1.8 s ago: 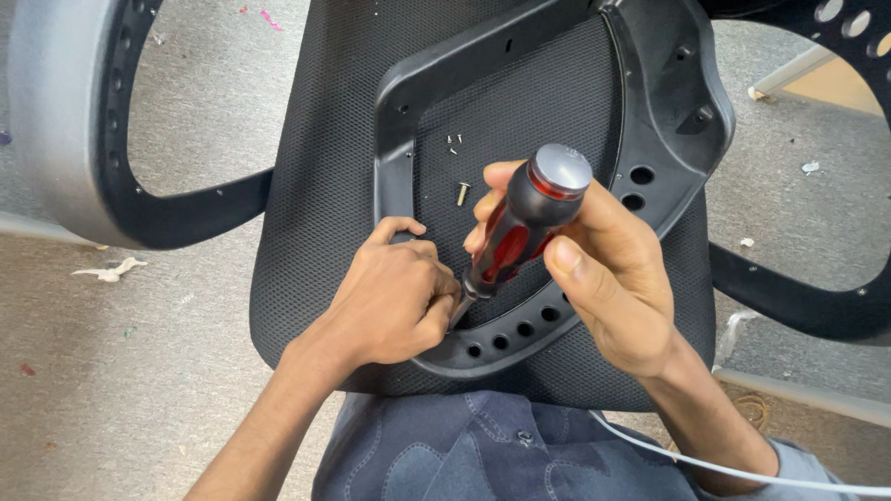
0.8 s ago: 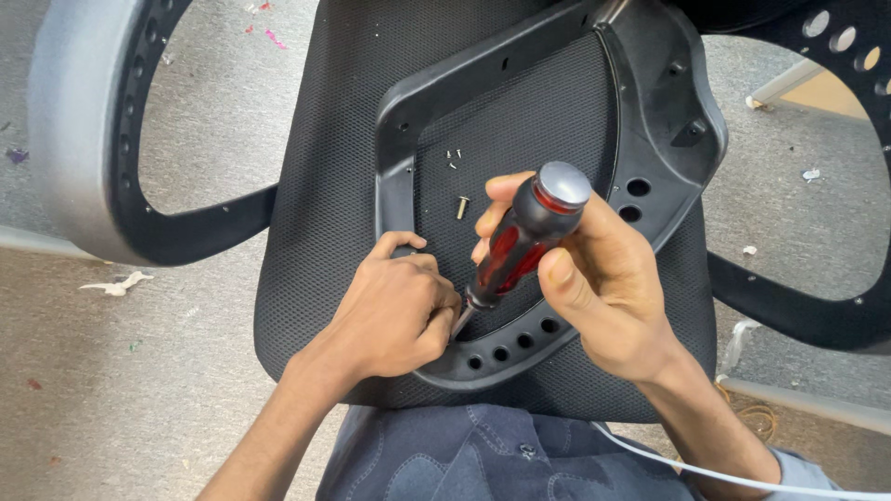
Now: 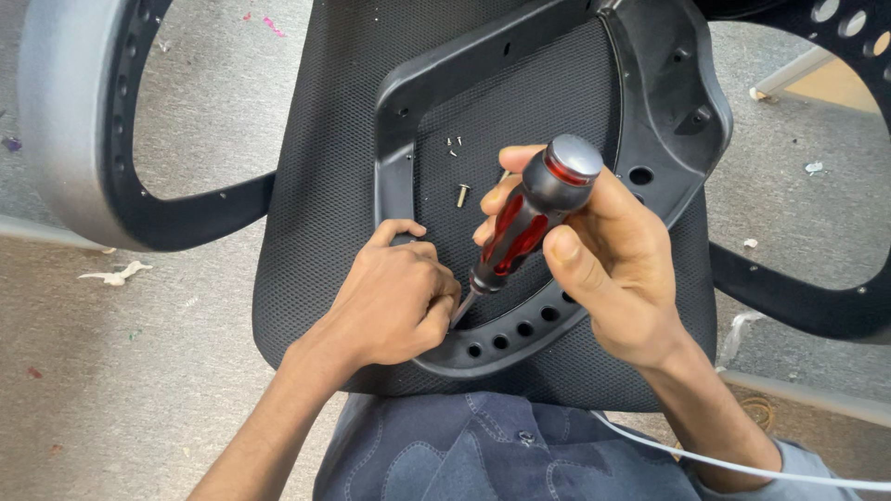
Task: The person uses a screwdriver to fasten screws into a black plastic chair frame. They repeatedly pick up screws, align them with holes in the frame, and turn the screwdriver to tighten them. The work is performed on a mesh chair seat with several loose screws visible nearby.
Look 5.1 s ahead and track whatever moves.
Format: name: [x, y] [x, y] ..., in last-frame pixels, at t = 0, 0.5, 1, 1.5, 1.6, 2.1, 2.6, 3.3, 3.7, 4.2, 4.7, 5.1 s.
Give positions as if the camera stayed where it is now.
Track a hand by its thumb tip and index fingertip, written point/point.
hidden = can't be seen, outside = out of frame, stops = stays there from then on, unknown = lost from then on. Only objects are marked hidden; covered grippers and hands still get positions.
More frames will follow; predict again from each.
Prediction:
red and black screwdriver: [521, 227] [546, 237] [531, 221] [549, 225] [549, 227] [543, 205] [561, 228] [580, 217] [622, 194] [630, 189] [641, 190] [637, 192]
black plastic armrest frame: [640, 150] [641, 145] [638, 149] [639, 130] [639, 131] [643, 150] [642, 129] [646, 147] stops
left hand: [440, 306]/[447, 314] [443, 304]/[448, 312] [439, 303]/[450, 307] [437, 298]/[445, 306] [437, 300]/[444, 307] [439, 297]/[445, 310] [437, 296]/[438, 313] [421, 290]/[444, 286] [420, 297]/[438, 285] [455, 298]/[436, 275] [463, 207]/[453, 208] [462, 155]/[452, 154]
right hand: [557, 243]/[522, 163] [562, 257]/[517, 187] [564, 227]/[530, 162] [535, 241]/[534, 180] [536, 244]/[534, 173] [577, 201]/[556, 130] [551, 228]/[543, 151] [587, 213]/[605, 132] [648, 174]/[657, 139] [664, 176]/[677, 156] [684, 180]/[690, 164] [675, 178]/[681, 163]

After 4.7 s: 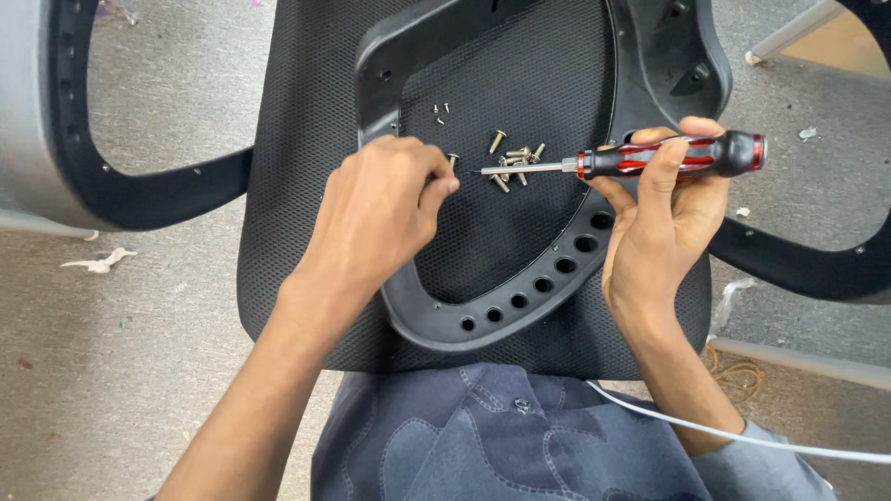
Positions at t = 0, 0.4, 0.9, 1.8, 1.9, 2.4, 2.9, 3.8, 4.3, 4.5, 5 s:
red and black screwdriver: [629, 160] [625, 161] [639, 161] [659, 230] [655, 232] [655, 223] [664, 215] [688, 170] [702, 135] [673, 131] [626, 143]
black plastic armrest frame: [633, 116] [633, 116] [649, 106] [642, 113] [640, 111] [627, 108] [610, 112] [570, 79] [566, 33] stops
left hand: [447, 181]/[437, 182] [446, 128]/[436, 127] [400, 121]/[390, 122] [393, 117]/[362, 109] [391, 122]/[361, 116] [381, 143]/[352, 144] [391, 188]/[366, 196] [371, 212]/[368, 211] [423, 203]/[423, 209] [429, 209]/[423, 211] [442, 248]/[369, 172]
right hand: [673, 147]/[680, 131] [664, 146]/[671, 131] [687, 151]/[692, 134] [754, 196]/[702, 203] [739, 185]/[694, 197] [654, 178]/[683, 177] [656, 181]/[699, 165] [745, 101]/[709, 114] [802, 77]/[749, 79] [751, 75]/[694, 85] [619, 141]/[636, 71]

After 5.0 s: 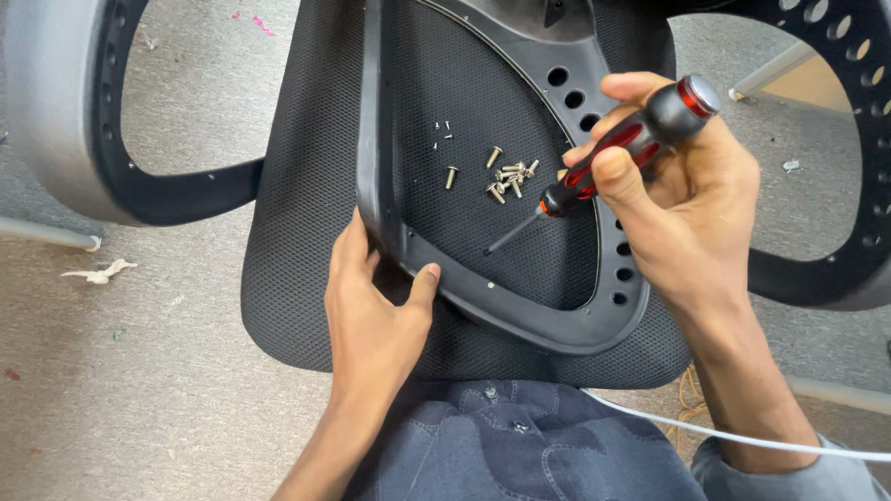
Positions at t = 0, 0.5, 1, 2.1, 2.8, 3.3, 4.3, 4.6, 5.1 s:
red and black screwdriver: [607, 160] [577, 170] [551, 180] [529, 183] [530, 189] [520, 182] [525, 177] stops
left hand: [433, 261]/[361, 187] [398, 228]/[345, 149] [396, 231]/[345, 151] [461, 286]/[470, 281] [459, 281]/[461, 274] [461, 281]/[465, 273] [467, 281]/[467, 274] [465, 284]/[467, 274] [480, 258]/[502, 198]
right hand: [600, 158]/[615, 91] [558, 173]/[581, 109] [526, 199]/[530, 110] [552, 192]/[512, 128] [522, 218]/[509, 159] [516, 212]/[502, 141] [519, 217]/[511, 142] [498, 232]/[509, 162] [514, 221]/[517, 143]

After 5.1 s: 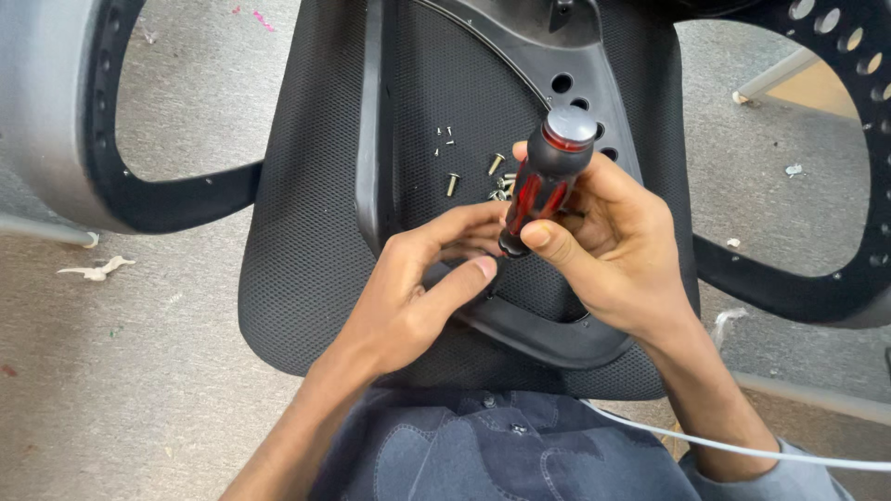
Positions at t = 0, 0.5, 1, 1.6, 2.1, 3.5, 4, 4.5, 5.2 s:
red and black screwdriver: [542, 191] [533, 213] [548, 222] [551, 240] [558, 241] [555, 230] [566, 230] [559, 230] [559, 223]
left hand: [490, 267]/[514, 207] [519, 271]/[519, 190] [532, 289]/[526, 239] [517, 303]/[524, 264] [518, 294]/[529, 258] [537, 298]/[516, 265] [521, 282]/[535, 231] [529, 298]/[515, 260] [523, 291]/[531, 242]
right hand: [526, 230]/[530, 153] [525, 255]/[527, 177] [531, 251]/[558, 163] [538, 267]/[562, 184] [548, 260]/[567, 182] [549, 257]/[565, 170] [555, 246]/[575, 166] [558, 252]/[570, 161] [578, 236]/[565, 165]

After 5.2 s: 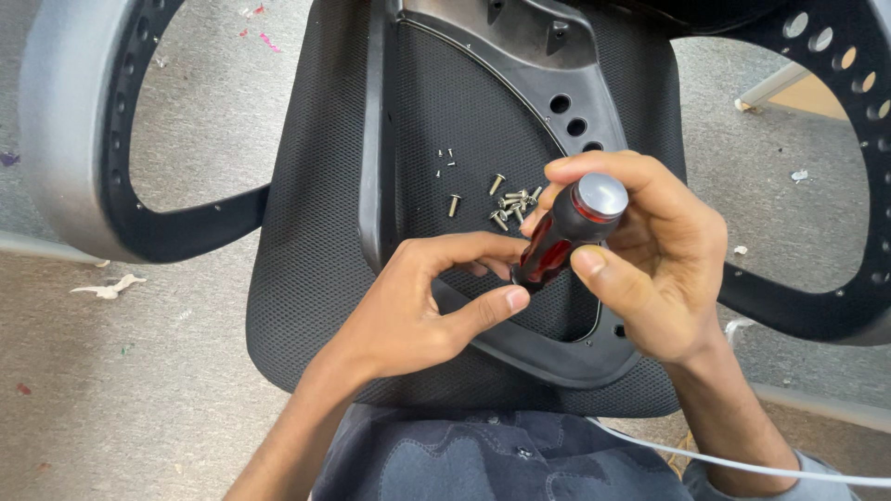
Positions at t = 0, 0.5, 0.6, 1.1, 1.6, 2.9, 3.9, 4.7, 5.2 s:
red and black screwdriver: [561, 238] [572, 245] [567, 247] [560, 244] [578, 252] [579, 253] [578, 257] [574, 253] [575, 249]
left hand: [526, 306]/[533, 256] [531, 314]/[531, 272] [530, 316]/[529, 274] [532, 312]/[527, 275] [549, 321]/[555, 266] [550, 319]/[548, 281] [559, 321]/[538, 285] [552, 317]/[532, 282] [560, 321]/[546, 275]
right hand: [580, 251]/[565, 181] [556, 268]/[564, 192] [552, 269]/[563, 189] [570, 266]/[568, 188] [556, 276]/[578, 191] [586, 274]/[578, 188] [571, 278]/[578, 193] [580, 275]/[583, 192] [574, 269]/[594, 161]

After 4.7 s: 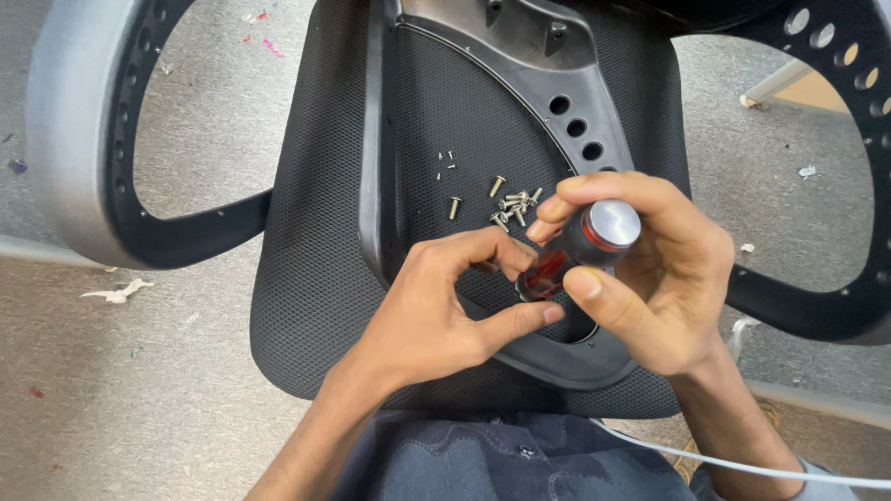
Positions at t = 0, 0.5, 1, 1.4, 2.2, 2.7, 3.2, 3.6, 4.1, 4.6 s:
red and black screwdriver: [572, 253] [573, 250] [566, 252] [556, 260] [572, 262] [571, 257] [580, 264] [565, 250] [570, 242] [568, 231]
left hand: [551, 318]/[531, 283] [559, 322]/[545, 276] [545, 315]/[526, 274] [554, 327]/[513, 284] [547, 323]/[528, 281] [539, 325]/[544, 262] [554, 327]/[535, 278] [538, 315]/[529, 264] [546, 312]/[525, 265] [532, 302]/[531, 254]
right hand: [577, 275]/[580, 192] [572, 269]/[590, 161] [571, 275]/[585, 167] [560, 279]/[600, 142] [581, 289]/[575, 207] [585, 278]/[591, 179] [558, 288]/[568, 204] [572, 269]/[579, 180] [554, 263]/[576, 183] [589, 248]/[576, 165]

